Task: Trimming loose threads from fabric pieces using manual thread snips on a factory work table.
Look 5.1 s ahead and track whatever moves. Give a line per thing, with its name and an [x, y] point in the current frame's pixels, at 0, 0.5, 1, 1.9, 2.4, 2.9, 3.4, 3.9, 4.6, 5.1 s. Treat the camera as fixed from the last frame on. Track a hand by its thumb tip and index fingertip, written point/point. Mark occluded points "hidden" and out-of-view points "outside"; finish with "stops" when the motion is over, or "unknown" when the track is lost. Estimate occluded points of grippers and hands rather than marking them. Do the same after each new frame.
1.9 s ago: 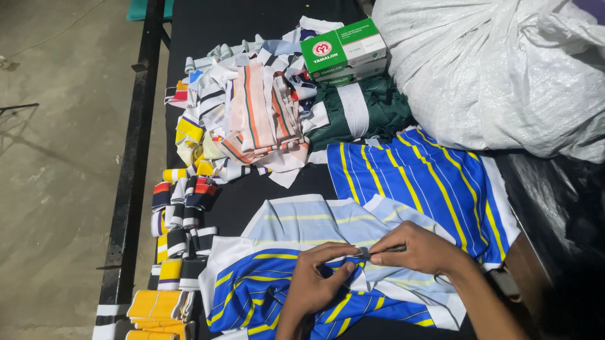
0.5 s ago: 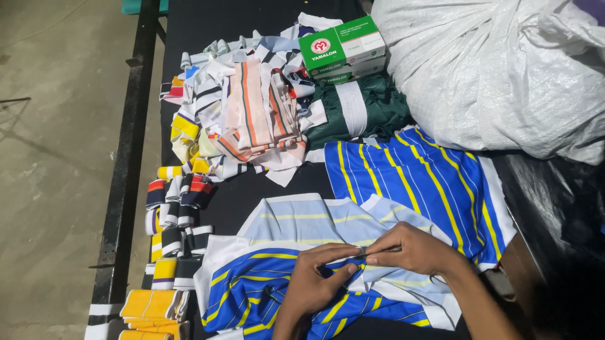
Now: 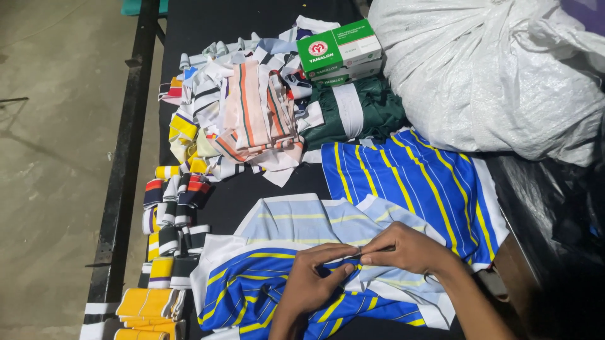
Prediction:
black thread snips: [378, 250] [389, 238] [376, 240] [389, 233] [389, 226] [376, 248] [370, 247] stops
left hand: [354, 264]/[359, 250] [351, 261]/[357, 245] [348, 262]/[355, 246] [331, 250]/[336, 246] [341, 252]/[342, 240] [344, 253]/[345, 241] [347, 254]/[348, 242] [345, 253]/[345, 238] [349, 254]/[349, 241] [350, 255]/[351, 241]
right hand: [363, 262]/[353, 260] [381, 245]/[365, 250] [358, 255]/[363, 253] [371, 247]/[371, 248] [372, 235]/[363, 232] [366, 254]/[357, 248] [358, 252]/[351, 249] [360, 251]/[354, 243] [357, 250]/[347, 247] [357, 250]/[349, 253]

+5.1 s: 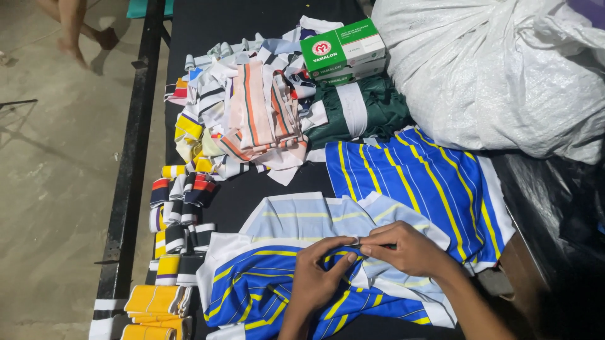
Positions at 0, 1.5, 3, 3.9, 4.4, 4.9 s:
left hand: [354, 255]/[355, 241] [339, 248]/[341, 240] [345, 253]/[348, 246] [353, 256]/[355, 246] stops
right hand: [361, 250]/[353, 253] [366, 251]/[367, 262] [368, 253]/[359, 256] [365, 254]/[353, 252] stops

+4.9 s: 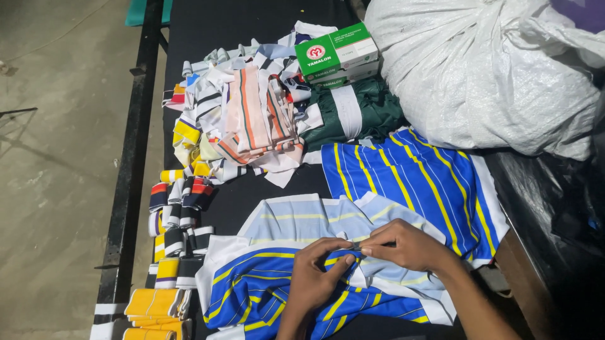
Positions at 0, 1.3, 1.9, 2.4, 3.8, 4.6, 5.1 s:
right hand: [362, 253]/[351, 254] [362, 253]/[355, 258] [362, 254]/[352, 256] [361, 257]/[356, 262] [361, 257]/[373, 268] [366, 258]/[353, 241] [369, 264]/[372, 266]

